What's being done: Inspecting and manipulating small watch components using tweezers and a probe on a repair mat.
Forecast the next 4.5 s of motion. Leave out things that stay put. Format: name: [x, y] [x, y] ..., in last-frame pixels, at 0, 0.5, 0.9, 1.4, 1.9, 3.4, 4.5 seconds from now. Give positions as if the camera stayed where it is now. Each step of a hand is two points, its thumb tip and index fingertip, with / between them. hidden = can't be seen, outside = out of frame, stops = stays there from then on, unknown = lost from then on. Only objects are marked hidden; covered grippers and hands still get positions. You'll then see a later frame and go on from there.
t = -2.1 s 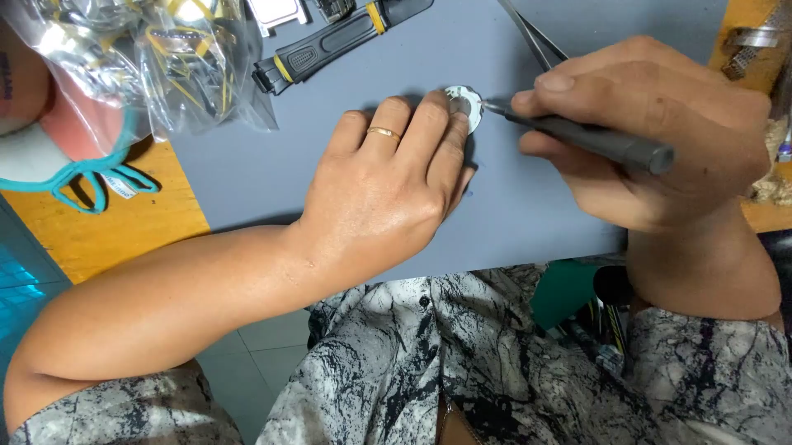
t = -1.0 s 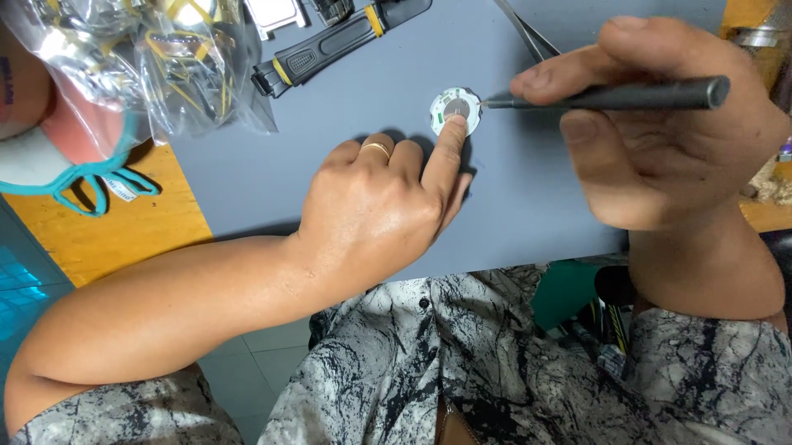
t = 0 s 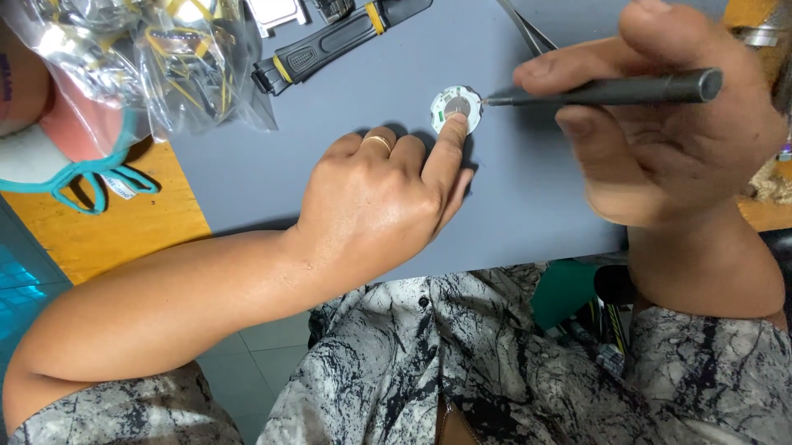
dark gray pen-shaped screwdriver probe: [604, 93] [614, 95] [596, 102] [611, 100] [613, 98] [619, 65] [578, 48]
metal tweezers: [528, 30] [528, 30] [528, 30] [528, 30] [528, 30] [528, 30] [539, 49]
left hand: [466, 169]/[458, 114] [468, 167]/[458, 114] [468, 167]/[459, 115] [474, 160]/[454, 129] [471, 164]/[472, 113] [476, 165]/[471, 119] [470, 153]/[470, 120]
right hand: [586, 119]/[647, 31] [580, 128]/[626, 39] [553, 124]/[604, 45] [551, 120]/[622, 32] [547, 130]/[585, 60] [562, 101]/[616, 25] [542, 96]/[580, 72]

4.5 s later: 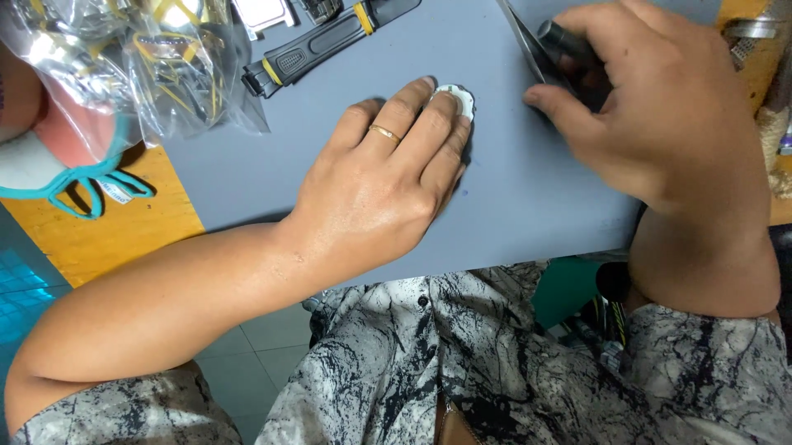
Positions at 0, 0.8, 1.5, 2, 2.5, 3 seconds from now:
dark gray pen-shaped screwdriver probe: [569, 43] [530, 106] [518, 115] [527, 104] [520, 110] [546, 87]
metal tweezers: [530, 44] [520, 118] [512, 129] [519, 117] [514, 124] [537, 104]
right hand: [535, 92]/[572, 67] [488, 121]/[494, 97] [519, 94]/[491, 106] [491, 114]/[495, 98] [488, 106]/[490, 103] [497, 110]/[503, 83]

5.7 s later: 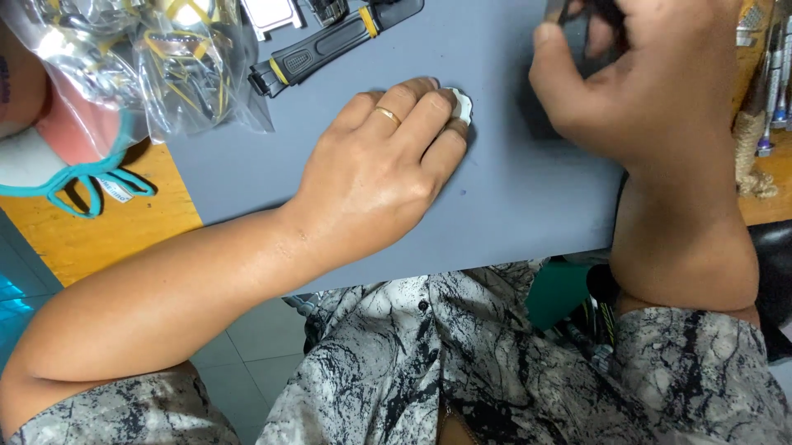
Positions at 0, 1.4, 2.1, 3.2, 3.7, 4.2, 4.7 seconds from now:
dark gray pen-shaped screwdriver probe: [606, 15] [605, 84] [599, 83] [576, 107] [566, 92] [571, 76] [580, 81]
metal tweezers: [556, 10] [522, 26] stops
left hand: [447, 129]/[448, 127] [468, 155]/[459, 107] [465, 152]/[457, 106] [460, 146]/[457, 108] [454, 138]/[456, 108] [454, 138]/[456, 107] [459, 145]/[457, 95]
right hand: [553, 19]/[593, 43] [557, 115]/[576, 67] [561, 111]/[569, 71] [512, 148]/[548, 84] [541, 128]/[577, 57] [546, 104]/[569, 30] [534, 114]/[569, 35]

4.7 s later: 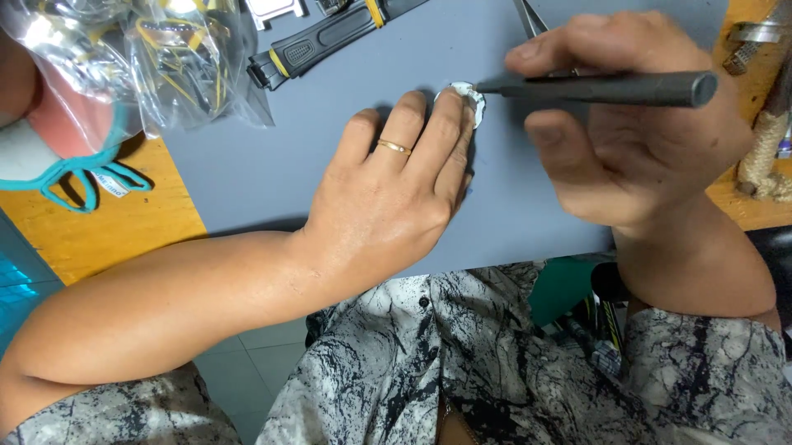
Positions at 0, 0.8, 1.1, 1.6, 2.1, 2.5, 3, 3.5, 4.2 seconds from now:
dark gray pen-shaped screwdriver probe: [596, 89] [612, 46] [599, 37] [598, 65] [597, 62] [604, 63] [601, 36] [558, 32] [589, 33]
left hand: [465, 151]/[464, 99] [460, 152]/[466, 101] [451, 150]/[464, 101] [446, 152]/[463, 102] [438, 156]/[464, 103] stops
right hand: [546, 122]/[587, 40] [562, 86]/[576, 25] [555, 66]/[579, 27] [537, 97]/[582, 10] [533, 96]/[582, 12] [530, 97]/[576, 35] [533, 64]/[599, 13] [566, 26]/[604, 8] [543, 61]/outside

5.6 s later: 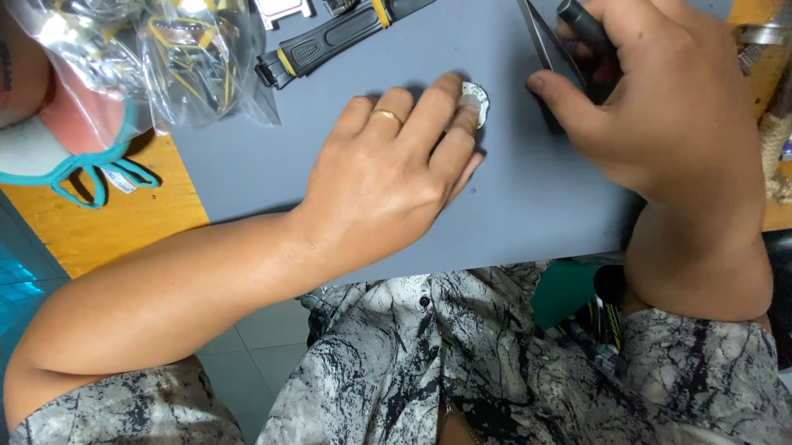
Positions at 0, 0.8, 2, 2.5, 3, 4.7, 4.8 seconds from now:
dark gray pen-shaped screwdriver probe: [587, 27] [568, 79] [557, 84] [545, 88] [543, 88] [640, 2] [643, 9]
metal tweezers: [547, 44] [555, 97] [552, 99] [543, 105] [538, 104] hidden outside
left hand: [478, 148]/[467, 107] [460, 120]/[466, 103] [452, 113]/[456, 110] [457, 115]/[457, 109] [459, 115]/[456, 109] [446, 115]/[455, 109] [446, 109]/[455, 104]
right hand: [538, 78]/[587, 58] [513, 100]/[525, 81] [505, 89]/[513, 83] [502, 92]/[509, 82] [501, 91]/[505, 83] outside/[612, 16] [575, 4]/[618, 37]

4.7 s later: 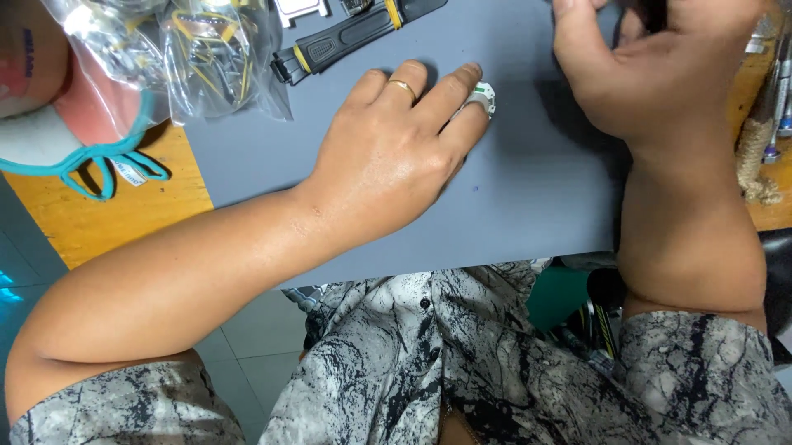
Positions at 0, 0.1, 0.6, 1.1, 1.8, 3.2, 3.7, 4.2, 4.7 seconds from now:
dark gray pen-shaped screwdriver probe: [643, 12] [646, 19] [709, 14] [645, 87] [630, 101] [720, 166] [582, 144] stops
metal tweezers: hidden [589, 9] [558, 40] stops
round white watch movement: [476, 101] [476, 101] [483, 96] [485, 96] [480, 99] [626, 132] [458, 120] stops
left hand: [461, 114]/[470, 108] [463, 108]/[471, 103] [487, 106]/[472, 101] [486, 106]/[474, 99] [486, 107]/[469, 104] [602, 152]/[624, 149] [468, 143]/[451, 129] [454, 142]/[433, 136] [457, 150]/[440, 132]
right hand: outside/[617, 25] [582, 14]/[622, 44] [652, 27]/[641, 31] [597, 109]/[604, 75] [565, 125]/[598, 79] [752, 176]/[720, 154] [542, 161]/[626, 105] [546, 171]/[562, 108] [551, 174]/[578, 112]

